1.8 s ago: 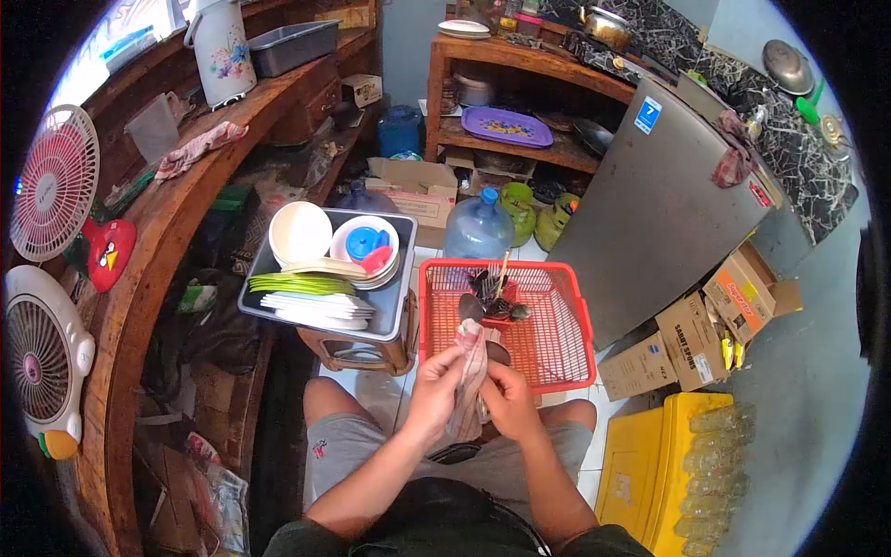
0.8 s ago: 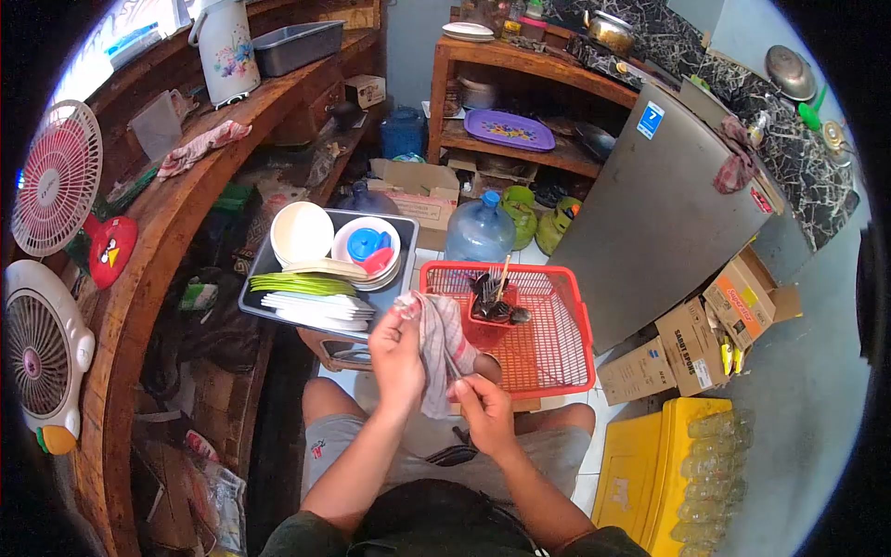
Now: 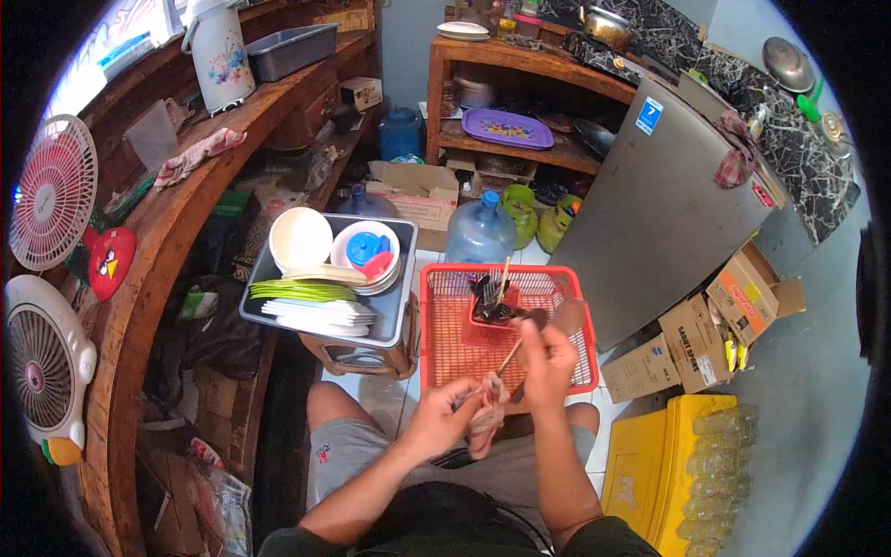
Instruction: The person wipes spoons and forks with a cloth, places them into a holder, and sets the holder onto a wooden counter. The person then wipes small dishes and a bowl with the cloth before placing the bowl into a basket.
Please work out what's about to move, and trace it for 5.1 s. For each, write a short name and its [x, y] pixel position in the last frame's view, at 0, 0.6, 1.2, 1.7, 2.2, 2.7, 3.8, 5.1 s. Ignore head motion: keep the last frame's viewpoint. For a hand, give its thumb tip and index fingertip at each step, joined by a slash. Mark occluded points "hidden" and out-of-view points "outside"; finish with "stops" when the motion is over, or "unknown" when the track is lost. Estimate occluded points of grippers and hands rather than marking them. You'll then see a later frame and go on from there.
red and white striped cloth: [486, 414] [452, 374] [402, 291] [423, 291] [441, 308] [506, 384] [527, 341] [271, 106]
metal spoons: [526, 338] [496, 350] [574, 267] [505, 278] hidden hidden hidden hidden
red cutlery holder: [491, 317] [491, 317] [491, 317] [491, 317] [491, 317] [491, 317] [504, 305] [224, 91]
left hand: [479, 396]/[485, 398] [469, 372]/[472, 352] [455, 295]/[463, 284] [486, 311]/[492, 298] [473, 318]/[466, 297] [514, 372]/[511, 344] [457, 301]/[456, 292] [203, 104]/[203, 107]
right hand: [527, 324]/[515, 327] [481, 375]/[480, 361] [545, 270]/[558, 228] [509, 293]/[507, 259] [513, 316]/[515, 290] [510, 388]/[505, 367] [502, 320]/[523, 278] [218, 77]/[244, 58]

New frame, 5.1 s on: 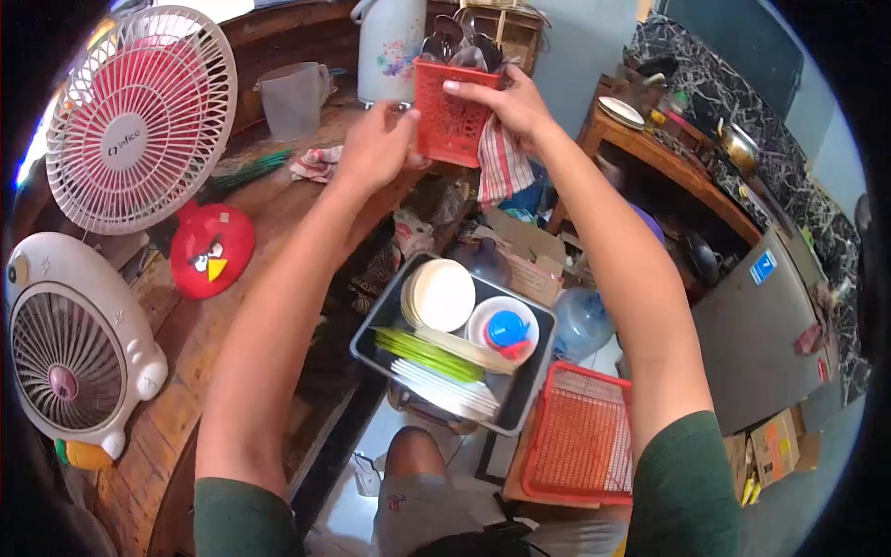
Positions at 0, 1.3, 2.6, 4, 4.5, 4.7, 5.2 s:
red and white striped cloth: [501, 162] [426, 182] [608, 508] [589, 500] [580, 491] [597, 487] [595, 494]
red cutlery holder: [454, 111] [387, 100] [405, 111] stops
left hand: [412, 110]/[397, 108] [399, 165]/[379, 121] [556, 511]/[563, 489] [574, 483]/[572, 479] [578, 483]/[573, 476] [592, 491]/[578, 476] [564, 472]/[558, 472]
right hand: [453, 90]/[474, 77] [401, 140]/[416, 109] [622, 479]/[624, 466] [610, 491]/[604, 483] [597, 497]/[595, 490] [607, 489]/[600, 485] [641, 479]/[639, 472]

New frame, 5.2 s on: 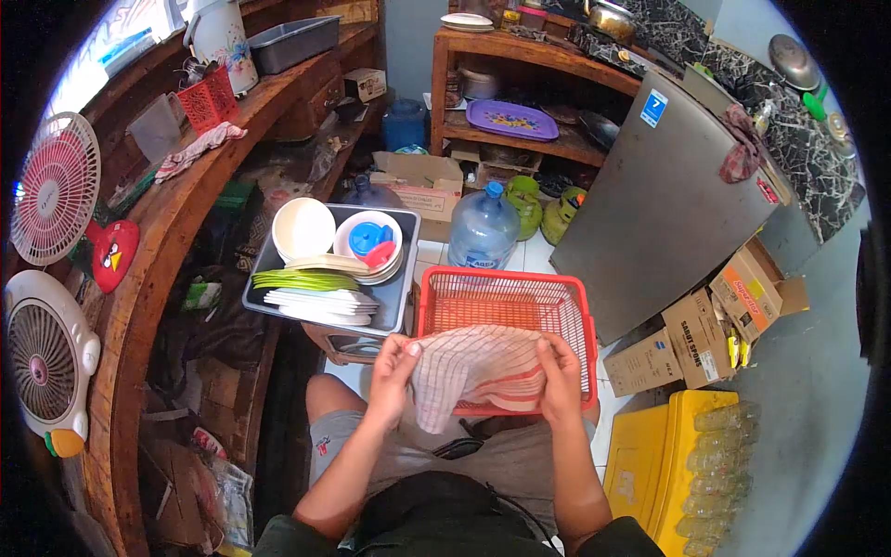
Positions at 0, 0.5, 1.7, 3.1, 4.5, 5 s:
red and white striped cloth: [476, 370] [479, 375] [396, 347] [329, 325] [310, 352] [307, 352]
stack of small colorful dishes: [370, 242] [370, 242] [370, 242] [358, 244] [384, 287] [379, 285]
left hand: [419, 347]/[414, 350] [415, 367]/[409, 349] [397, 349]/[412, 331] [341, 331]/[341, 320] [301, 350]/[317, 336] [302, 348]/[323, 342]
right hand: [539, 345]/[535, 338] [537, 339]/[529, 328] [422, 422]/[412, 395] [369, 262]/[348, 229] [366, 306]/[386, 268] [364, 298]/[389, 263]

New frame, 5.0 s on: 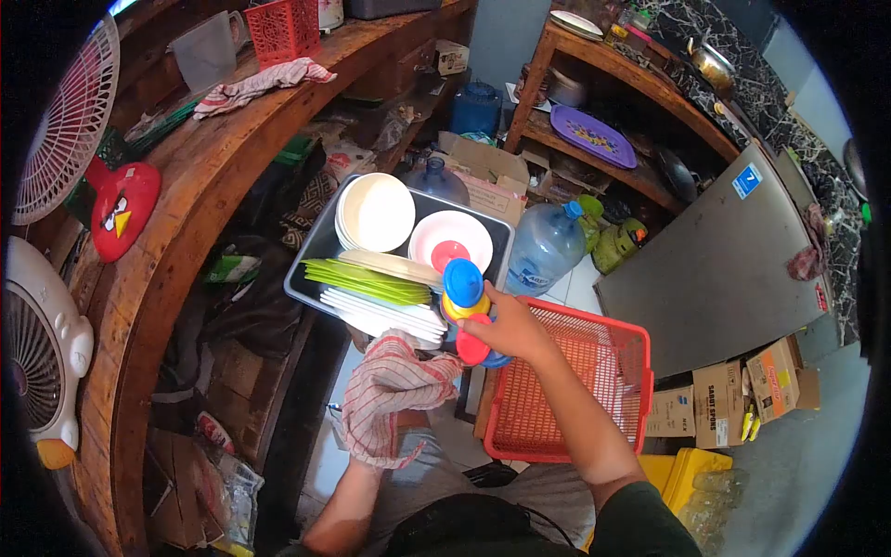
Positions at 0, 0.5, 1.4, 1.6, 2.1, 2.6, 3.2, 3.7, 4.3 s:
small pink dish: [450, 255] [450, 255] [450, 255] [450, 255] [450, 255] [450, 255] [450, 255] [448, 255] [465, 315]
left hand: [388, 390]/[413, 384] [392, 393]/[415, 386] [400, 394]/[421, 388] [403, 396]/[426, 391] [399, 392]/[424, 387] [389, 391]/[408, 378] [406, 395]/[428, 393] [412, 386]/[425, 377] [413, 399]/[432, 389]
right hand: [460, 329]/[485, 286] [483, 338]/[494, 306] [489, 335]/[493, 309] [479, 340]/[484, 316] [476, 321]/[485, 297] [474, 309]/[491, 282] [474, 259]/[480, 240] [443, 255]/[442, 257] [453, 313]/[465, 293]

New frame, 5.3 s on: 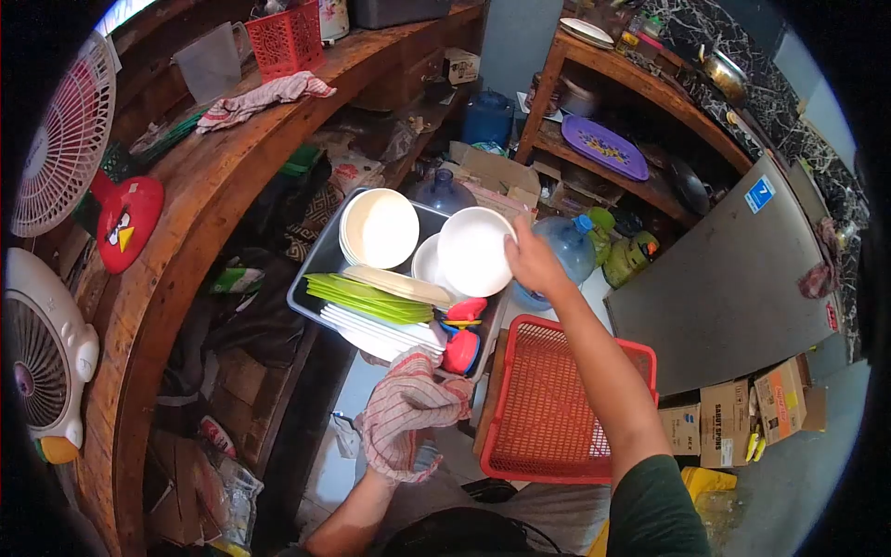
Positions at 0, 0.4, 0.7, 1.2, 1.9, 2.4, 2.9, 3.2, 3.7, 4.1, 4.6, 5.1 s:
red and white striped cloth: [409, 409] [431, 425] [571, 436] [582, 471] [588, 470] [589, 458] [601, 460] [595, 454] [578, 476] [560, 443] [554, 458] [572, 480]
white ceramic bowl: [476, 252] [540, 352] [578, 400] [600, 439] [614, 445] [603, 447] [625, 421] [581, 434] [582, 435] [581, 439] stops
left hand: [426, 413]/[438, 405] [500, 445]/[495, 398] [556, 481]/[565, 433] [589, 526]/[596, 463] [589, 530]/[600, 456] [584, 541]/[609, 452] [580, 545]/[616, 458] [588, 534]/[604, 452] [577, 516]/[599, 463] [565, 486]/[584, 441] [542, 492]/[573, 452] [561, 485]/[581, 454]
right hand: [508, 242]/[515, 231] [583, 353]/[565, 335] [591, 432]/[587, 402] [654, 443]/[631, 419] [663, 449]/[645, 422] [654, 450]/[634, 424] [675, 431]/[653, 399] [645, 435]/[621, 408] [640, 427]/[614, 407] [635, 436]/[614, 414] [638, 439]/[616, 419] [634, 450]/[622, 412]

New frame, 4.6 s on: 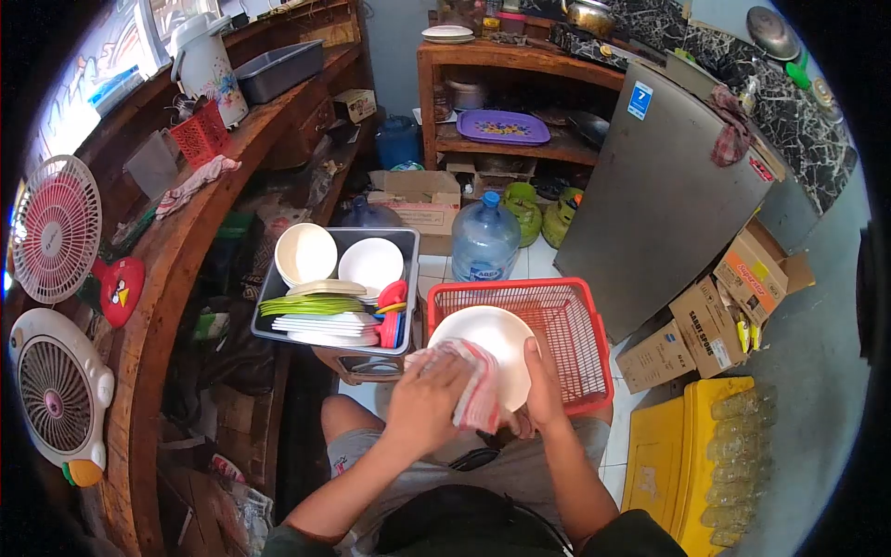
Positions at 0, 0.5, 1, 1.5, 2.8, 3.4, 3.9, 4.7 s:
red and white striped cloth: [465, 382] [474, 390] [355, 364] [456, 389] [474, 376] [447, 383] [477, 379] [470, 419]
white ceramic bowl: [482, 359] [480, 354] [492, 372] [494, 372] [495, 360] [486, 362] [488, 376] [473, 381]
left hand: [471, 419]/[480, 371] [465, 397]/[472, 363] [341, 378]/[365, 337] [488, 392]/[468, 335] [492, 392]/[483, 346] [472, 382]/[456, 341] [478, 401]/[488, 350] [466, 439]/[479, 415]
right hand: [534, 339]/[512, 331] [527, 347]/[515, 322] [538, 347]/[520, 345] [541, 355]/[518, 357] [539, 353]/[500, 346] [539, 353]/[502, 342] [519, 351]/[487, 350] [516, 366]/[484, 359]

